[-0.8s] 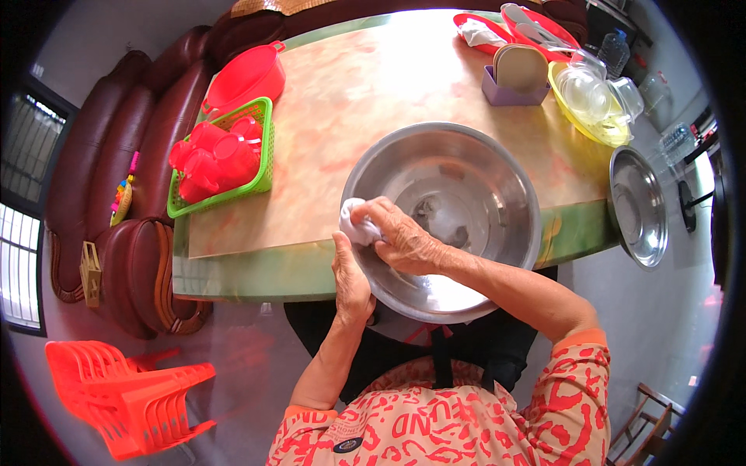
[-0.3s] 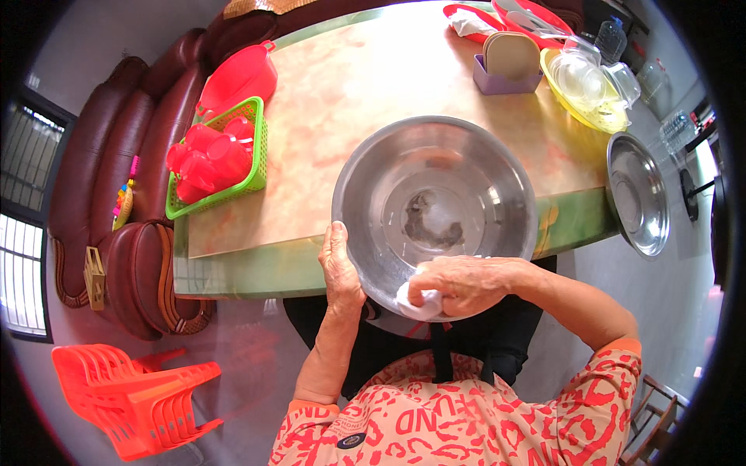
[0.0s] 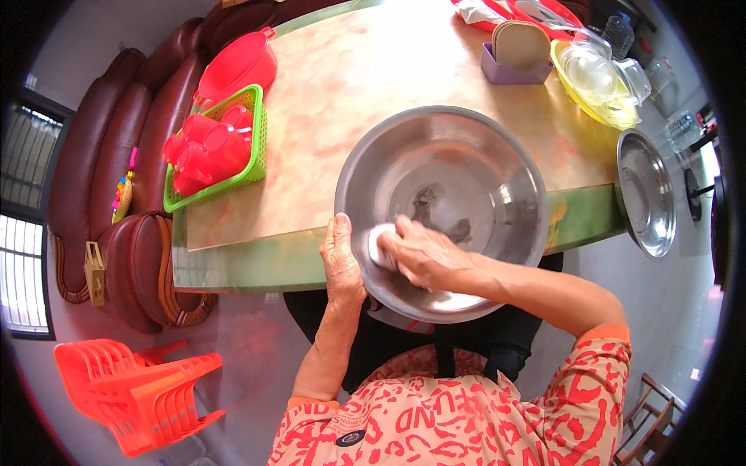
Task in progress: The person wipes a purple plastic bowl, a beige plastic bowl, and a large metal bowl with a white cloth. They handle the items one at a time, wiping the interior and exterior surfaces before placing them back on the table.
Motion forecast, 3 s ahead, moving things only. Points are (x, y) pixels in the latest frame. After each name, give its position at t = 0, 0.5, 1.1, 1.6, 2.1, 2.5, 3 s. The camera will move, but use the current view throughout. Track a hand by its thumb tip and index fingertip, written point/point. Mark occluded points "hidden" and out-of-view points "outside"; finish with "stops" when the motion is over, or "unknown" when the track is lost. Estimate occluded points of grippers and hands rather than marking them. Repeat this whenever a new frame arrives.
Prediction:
white cloth: (382, 246) (395, 266) (382, 150) (511, 161) (441, 147) (492, 207) (484, 246)
left hand: (337, 215)/(355, 206) (359, 219)/(354, 202) (361, 228)/(358, 205) stops
right hand: (403, 258)/(393, 247) (418, 279)/(398, 273) (394, 161)/(388, 149) (516, 178)/(518, 159) (461, 164)/(449, 149) (498, 235)/(504, 221) (502, 264)/(499, 255)

